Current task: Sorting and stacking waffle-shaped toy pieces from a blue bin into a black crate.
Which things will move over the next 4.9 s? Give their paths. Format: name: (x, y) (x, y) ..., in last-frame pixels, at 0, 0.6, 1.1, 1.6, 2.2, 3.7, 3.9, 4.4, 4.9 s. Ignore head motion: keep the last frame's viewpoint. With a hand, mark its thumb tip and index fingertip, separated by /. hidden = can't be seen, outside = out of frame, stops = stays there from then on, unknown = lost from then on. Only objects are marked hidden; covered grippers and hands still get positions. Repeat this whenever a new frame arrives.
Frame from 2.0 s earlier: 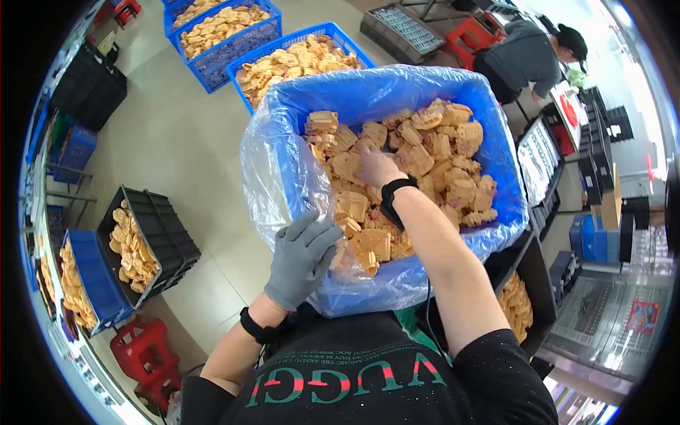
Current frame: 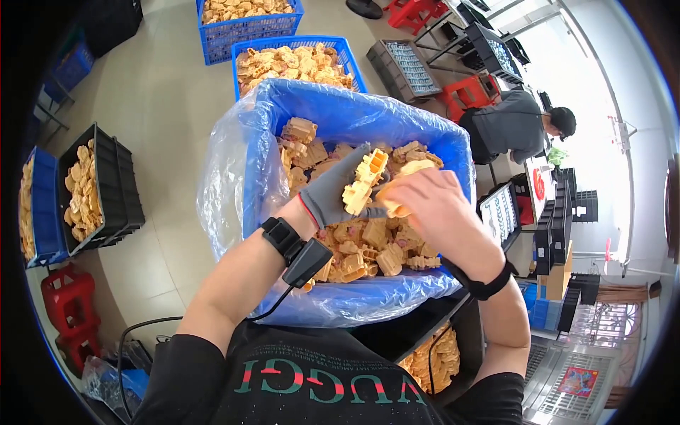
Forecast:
tan plastic toy piece: (364, 182) (355, 189) (357, 192) (353, 189) (354, 188) (430, 341) (416, 338) (411, 331) (420, 334)
tan plastic toy piece: (404, 189) (388, 184) (386, 186) (382, 184) (382, 181) (439, 345) (424, 340) (415, 335) (421, 340)
tan plastic toy piece: hidden hidden (429, 210) (402, 202) (402, 201) (428, 356) (415, 351) (411, 343) (412, 348)
tan plastic toy piece: hidden hidden hidden hidden (433, 175) (440, 358) (428, 351) (425, 341) (433, 342)
left hand: (371, 163)/(389, 162) (362, 148)/(392, 163) (365, 149)/(393, 163) (349, 145)/(394, 164) (354, 154)/(386, 162) (457, 333)/(445, 338) (439, 326)/(432, 332) (434, 323)/(436, 313) (409, 342)/(438, 329)
right hand: (414, 210)/(402, 195) (432, 183)/(441, 168) (437, 186)/(444, 183) (442, 148)/(426, 159) (436, 184)/(443, 169) (445, 358)/(437, 348) (432, 353)/(424, 342) (421, 342)/(422, 336) (428, 343)/(426, 339)

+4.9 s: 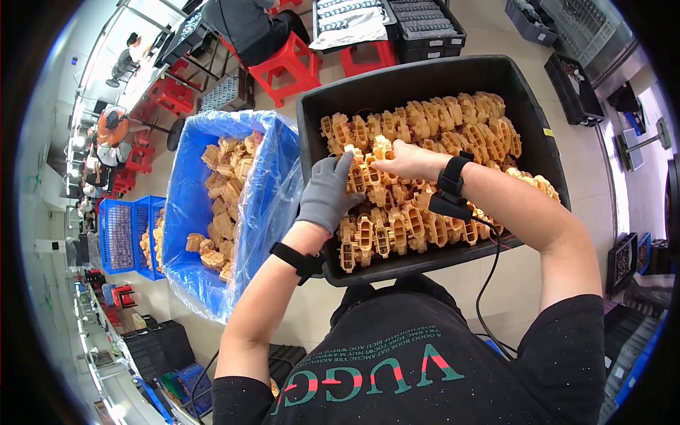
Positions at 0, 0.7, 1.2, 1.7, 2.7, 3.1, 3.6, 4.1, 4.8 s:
tan toy piece with red wire: hidden hidden hidden hidden hidden (210, 214) (192, 229) (193, 226) (186, 229)
tan plastic toy piece: hidden hidden hidden hidden hidden hidden hidden (205, 195) (180, 228)
left hand: (357, 195)/(348, 153) (348, 200)/(350, 159) (356, 206)/(353, 161) (353, 209)/(353, 157) (186, 231)/(188, 223) (203, 216)/(216, 213) (182, 233)/(191, 220) (181, 226)/(190, 213) (177, 236)/(179, 218)
right hand: (374, 165)/(397, 153) (364, 178)/(386, 160) (362, 190)/(386, 181) (368, 173)/(400, 169) (245, 190)/(243, 172) (202, 224)/(215, 212) (228, 184)/(217, 174) (188, 187)/(199, 186) (183, 237)/(177, 220)

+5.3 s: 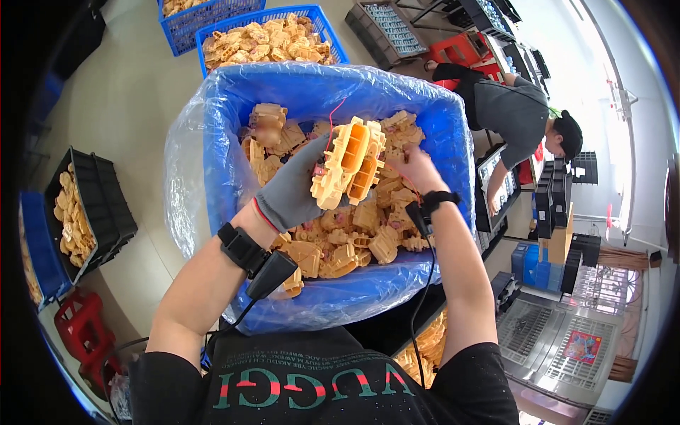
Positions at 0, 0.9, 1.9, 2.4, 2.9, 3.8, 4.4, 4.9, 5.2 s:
tan toy piece with red wire: (339, 163) (339, 165) (349, 185) (329, 183) (323, 172) (340, 244) (419, 353) (439, 344) (424, 334)
tan plastic toy piece: (367, 163) (367, 166) (380, 188) (359, 180) (353, 173) (377, 248) (423, 354) (442, 348) (427, 338)
tan toy piece with red wire: (397, 159) (415, 157) (396, 190) (382, 197) (376, 184) (410, 260) (429, 356) (444, 353) (431, 342)
tan plastic toy piece: hidden hidden hidden hidden hidden (432, 273) (431, 362) (448, 357) (435, 346)
left hand: (351, 174)/(362, 138) (351, 158)/(368, 145) (344, 160)/(372, 163) (326, 151)/(354, 151) (313, 146)/(342, 145) (373, 202)/(406, 204) (422, 352)/(425, 329) (450, 340)/(449, 338) (428, 328)/(434, 317)
right hand: (393, 159)/(406, 146) (430, 174)/(412, 159) (389, 148)/(392, 148) (421, 116)/(389, 131) (416, 154)/(419, 139) (425, 282)/(429, 251) (447, 366)/(435, 342) (454, 357)/(446, 345) (442, 349)/(435, 336)

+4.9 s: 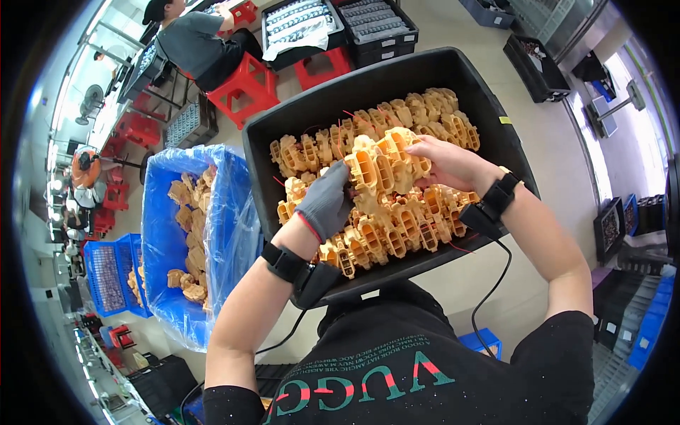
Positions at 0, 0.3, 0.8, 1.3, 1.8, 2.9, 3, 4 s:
tan toy piece with red wire: (362, 176) (359, 187) (367, 189) (359, 183) (347, 192) (344, 181) (346, 181) hidden
tan plastic toy piece: (380, 168) (375, 178) (379, 178) (376, 183) hidden (363, 181) (364, 181) hidden
tan toy piece with red wire: (397, 161) (389, 170) (392, 175) (389, 176) hidden (380, 174) (382, 174) hidden
tan plastic toy piece: (414, 153) (403, 163) (404, 165) (404, 165) hidden hidden hidden hidden
left hand: (353, 160)/(365, 154) (342, 183)/(346, 162) (355, 175)/(355, 164) (366, 177)/(345, 157) (334, 190)/(327, 174) (351, 184)/(338, 165) (352, 184)/(339, 164) (337, 205)/(323, 163)
right hand: (408, 146)/(403, 146) (388, 165)/(397, 154) (389, 173)/(403, 157) (398, 178)/(413, 148) (349, 182)/(343, 169) (386, 190)/(394, 164) (387, 188)/(395, 162) (391, 197)/(397, 145)

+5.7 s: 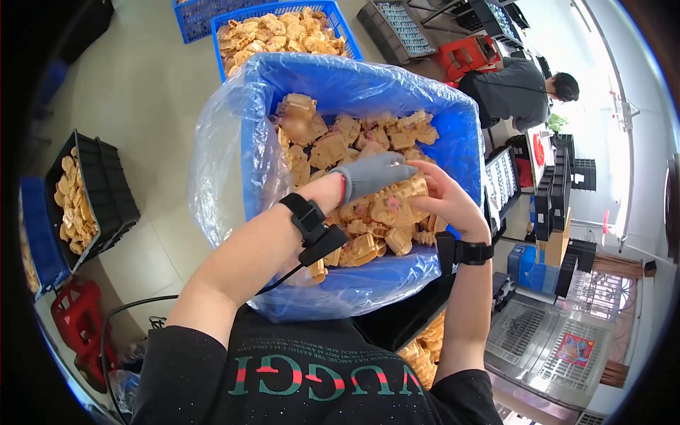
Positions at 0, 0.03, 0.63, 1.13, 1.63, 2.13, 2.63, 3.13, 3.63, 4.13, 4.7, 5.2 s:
tan plastic toy piece: (399, 202) (402, 202) (389, 150) (395, 157) (384, 167) (388, 155) (381, 148) (390, 158) (395, 174) (377, 146) (384, 156) (406, 179)
tan plastic toy piece: hidden hidden (437, 149) (426, 194) (408, 179) (411, 165) (407, 158) (417, 168) (421, 180) (404, 152) (413, 163) (431, 196)
tan plastic toy piece: hidden hidden hidden hidden hidden (428, 169) (454, 157) (446, 179) (435, 182) (427, 151) (437, 168) (454, 210)
tan plastic toy piece: hidden hidden hidden hidden hidden hidden hidden hidden hidden (422, 169) (468, 177) (483, 277)
left hand: (410, 167)/(410, 163) (416, 175)/(417, 170) (384, 115)/(405, 132) (382, 111)/(408, 131) (387, 122)/(414, 152) (396, 132)/(411, 143) (382, 116)/(406, 130) (398, 130)/(413, 139) (406, 156)/(415, 154) (382, 120)/(402, 128) (385, 123)/(416, 138) (420, 152)/(445, 177)
right hand: (414, 205)/(411, 172) (414, 202)/(410, 169) (455, 166)/(449, 146) (443, 171)/(433, 168) (456, 136)/(438, 144) (428, 183)/(433, 163) (477, 168)/(466, 154) (470, 160)/(459, 150) (439, 148)/(422, 150) (415, 184)/(412, 171) (464, 186)/(471, 184) (478, 297)/(500, 272)

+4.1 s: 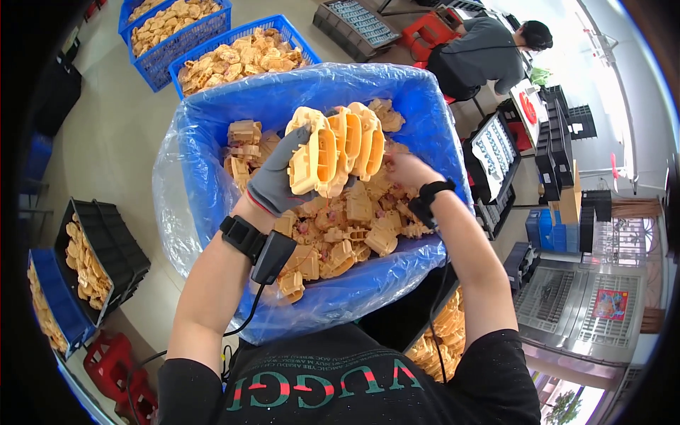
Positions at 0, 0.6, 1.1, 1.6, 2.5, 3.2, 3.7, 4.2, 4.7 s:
tan plastic toy piece: (310, 152) (318, 160) (332, 180) (412, 360) (474, 346) (452, 328) hidden hidden hidden
tan plastic toy piece: (341, 149) (351, 158) (371, 190) (427, 355) (480, 348) (458, 330) (464, 337) hidden hidden
tan plastic toy piece: (367, 140) (380, 155) (408, 197) (440, 354) (484, 348) (463, 333) (468, 340) (467, 343) hidden
tan plastic toy piece: (394, 157) (428, 155) (462, 267) (446, 366) (484, 353) (465, 338) (471, 344) (470, 348) hidden
left hand: (304, 125)/(336, 124) (307, 126)/(350, 131) (338, 147)/(384, 164) (414, 328)/(422, 328) (485, 353)/(486, 336) (456, 327)/(462, 312) (464, 342)/(478, 328) (467, 350)/(484, 336) (426, 297)/(444, 262)
right hand: (390, 175)/(385, 162) (423, 167)/(436, 162) (461, 291)/(484, 256) (468, 358)/(464, 349) (489, 347)/(483, 337) (458, 342)/(464, 335) (463, 347)/(472, 337) (463, 350)/(471, 338) (507, 336)/(506, 326)

